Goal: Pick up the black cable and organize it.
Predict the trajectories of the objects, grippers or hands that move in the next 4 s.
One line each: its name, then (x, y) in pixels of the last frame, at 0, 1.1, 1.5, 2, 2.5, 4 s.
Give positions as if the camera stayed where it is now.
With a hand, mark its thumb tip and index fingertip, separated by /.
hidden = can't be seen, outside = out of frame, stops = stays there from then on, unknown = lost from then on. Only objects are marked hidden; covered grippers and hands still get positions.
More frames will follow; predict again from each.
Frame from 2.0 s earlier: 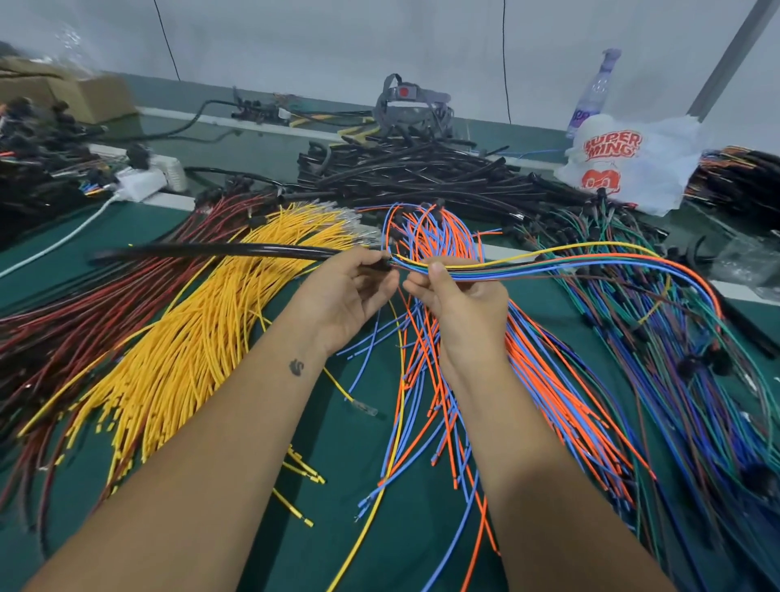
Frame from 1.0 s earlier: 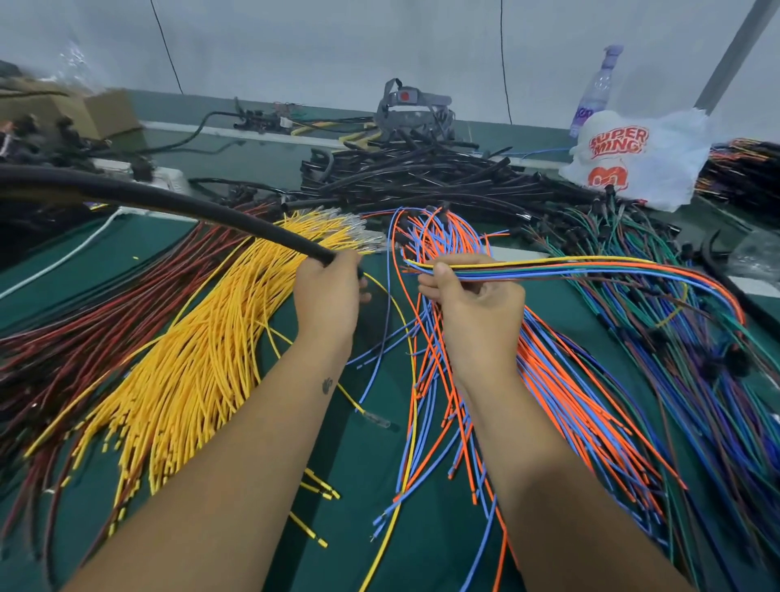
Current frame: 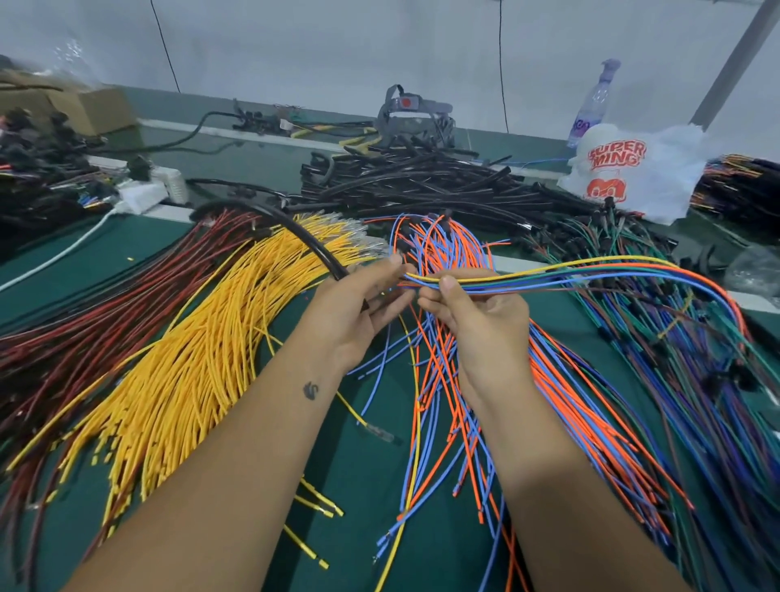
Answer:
black cable sleeve: (280, 217) (251, 245) (260, 266) (263, 251) (260, 240) (253, 252)
left hand: (402, 260)/(393, 268) (385, 275)/(389, 284) (396, 258)/(402, 263) (401, 274)/(398, 267) (400, 273)/(402, 287) (398, 256)/(414, 263)
right hand: (444, 279)/(440, 276) (429, 287)/(429, 285) (429, 290)/(429, 290) (420, 294)/(419, 295) (425, 286)/(423, 285) (426, 279)/(429, 280)

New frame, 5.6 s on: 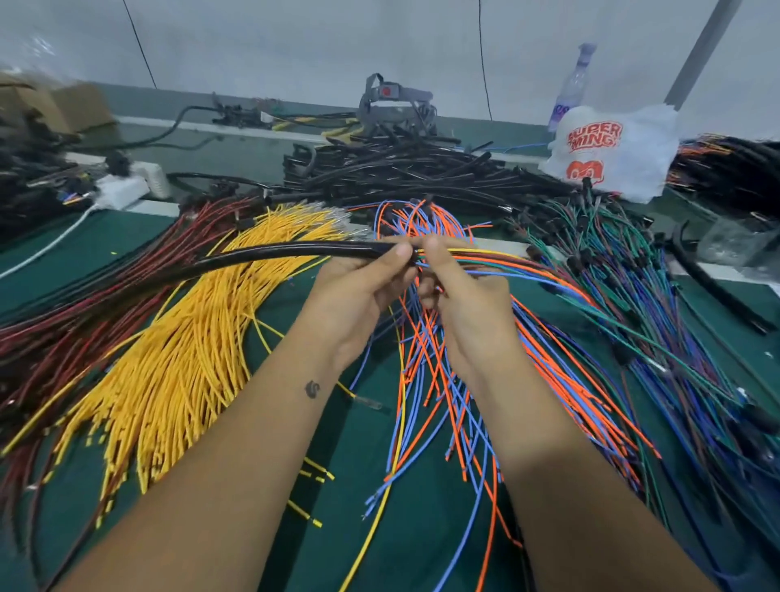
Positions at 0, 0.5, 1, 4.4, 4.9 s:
black cable sleeve: (238, 255) (239, 252) (242, 252) (270, 263) (260, 256)
multicolored wire bundle: (487, 260) (451, 263) (431, 259) (433, 263) (427, 264)
left hand: (407, 251)/(417, 260) (409, 253)/(419, 257) (396, 246)/(402, 245) (413, 257)/(417, 261) (409, 257)/(416, 255)

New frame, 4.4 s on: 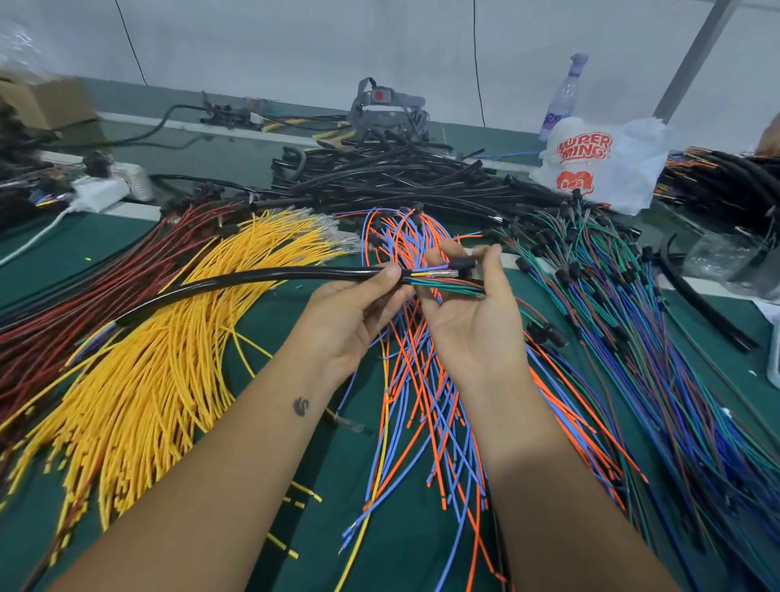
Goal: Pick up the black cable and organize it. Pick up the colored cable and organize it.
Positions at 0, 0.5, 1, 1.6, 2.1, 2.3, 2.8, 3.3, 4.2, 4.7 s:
black cable sleeve: (250, 276) (240, 268) (239, 277) (250, 92) hidden hidden hidden hidden hidden hidden
multicolored wire bundle: (420, 277) (413, 278) (407, 293) (342, 68) hidden hidden hidden hidden hidden hidden
multicolored wire bundle: hidden hidden hidden hidden hidden hidden hidden hidden (343, 248) (263, 375)
left hand: (400, 271)/(404, 276) (396, 271)/(402, 270) (385, 272)/(393, 326) (258, 99)/(230, 123) outside (90, 241)/(99, 222) (119, 247)/(117, 257) (261, 243)/(268, 241) (345, 219)/(365, 215) (299, 255)/(322, 264)

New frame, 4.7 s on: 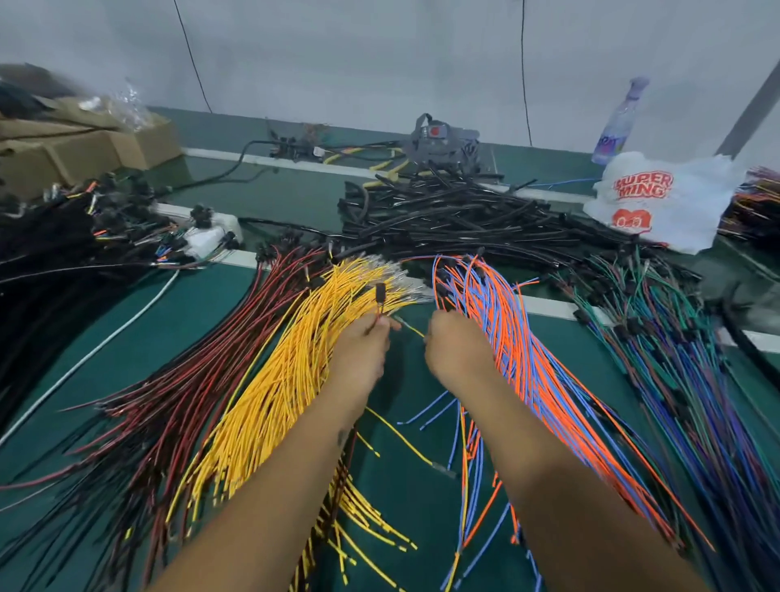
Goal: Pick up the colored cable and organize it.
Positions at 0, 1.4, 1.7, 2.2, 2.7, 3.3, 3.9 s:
multicolored wire bundle: (353, 421) (398, 412) (394, 410) (394, 419) (390, 406) (388, 418) (386, 419)
left hand: (382, 315)/(402, 324) (418, 311)/(431, 325) (393, 312)/(412, 321) (389, 309)/(402, 305) (400, 316)/(421, 317) (416, 324)/(420, 347) (402, 321)/(411, 327)
right hand: (435, 340)/(438, 334) (469, 334)/(465, 344) (436, 328)/(448, 317) (393, 404)/(415, 411) (467, 281)/(464, 268) (447, 306)/(436, 303) (451, 307)/(443, 283)

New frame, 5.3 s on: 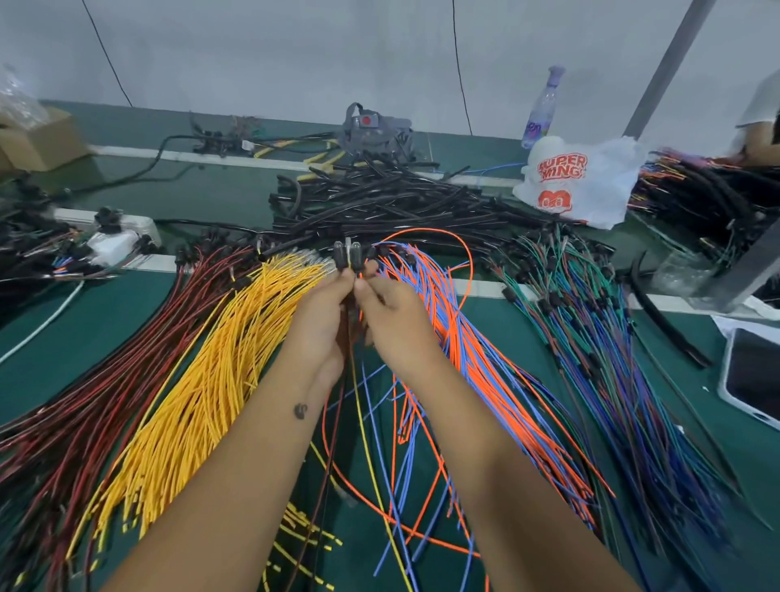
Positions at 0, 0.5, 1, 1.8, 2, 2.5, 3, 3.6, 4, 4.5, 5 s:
multicolored wire bundle: (356, 397) (360, 289) (461, 395) (459, 412) (461, 417) (463, 417) (454, 413) (429, 412) (396, 404) (389, 405) (401, 415)
left hand: (351, 270)/(374, 267) (436, 197)/(426, 220) (469, 308)/(484, 322) (470, 308)/(486, 321) (470, 307)/(484, 322) (472, 308)/(488, 323) (460, 300)/(471, 310) (433, 299)/(446, 311) (391, 278)/(397, 291) (402, 265)/(413, 276) (389, 299)/(392, 305)
right hand: (355, 280)/(355, 311) (347, 416)/(355, 443) (535, 335)/(562, 327) (605, 278)/(601, 281) (616, 256)/(616, 253) (515, 335)/(534, 333) (555, 252)/(549, 258) (555, 253)/(527, 250) (430, 304)/(437, 325) (415, 328)/(418, 279) (486, 314)/(479, 285)

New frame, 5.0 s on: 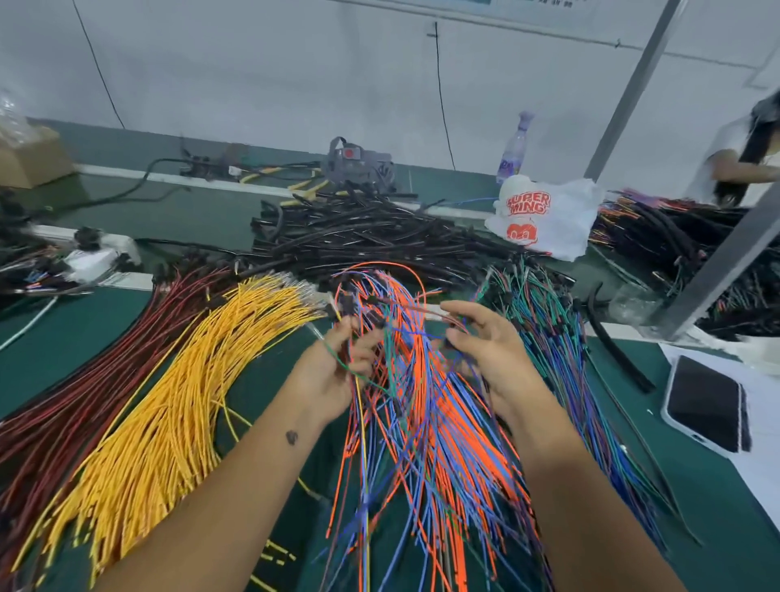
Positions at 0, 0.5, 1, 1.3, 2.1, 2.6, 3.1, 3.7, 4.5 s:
multicolored wire bundle: (362, 433) (342, 427) (391, 433) (377, 434) (309, 421) (318, 429) (324, 434) (339, 430) (314, 370)
left hand: (355, 321)/(357, 327) (349, 302)/(352, 310) (385, 292)/(393, 293) (384, 294)/(401, 301) (342, 295)/(345, 301) (322, 292)/(331, 293) (335, 319)/(342, 321) (325, 291)/(341, 289) (340, 233)/(373, 241)
right hand: (445, 337)/(438, 310) (465, 320)/(461, 305) (431, 319)/(425, 304) (416, 326)/(412, 303) (522, 356)/(526, 351) (317, 345)/(313, 345) (349, 313)/(335, 341) (329, 333)/(326, 322) (294, 345)/(298, 383)

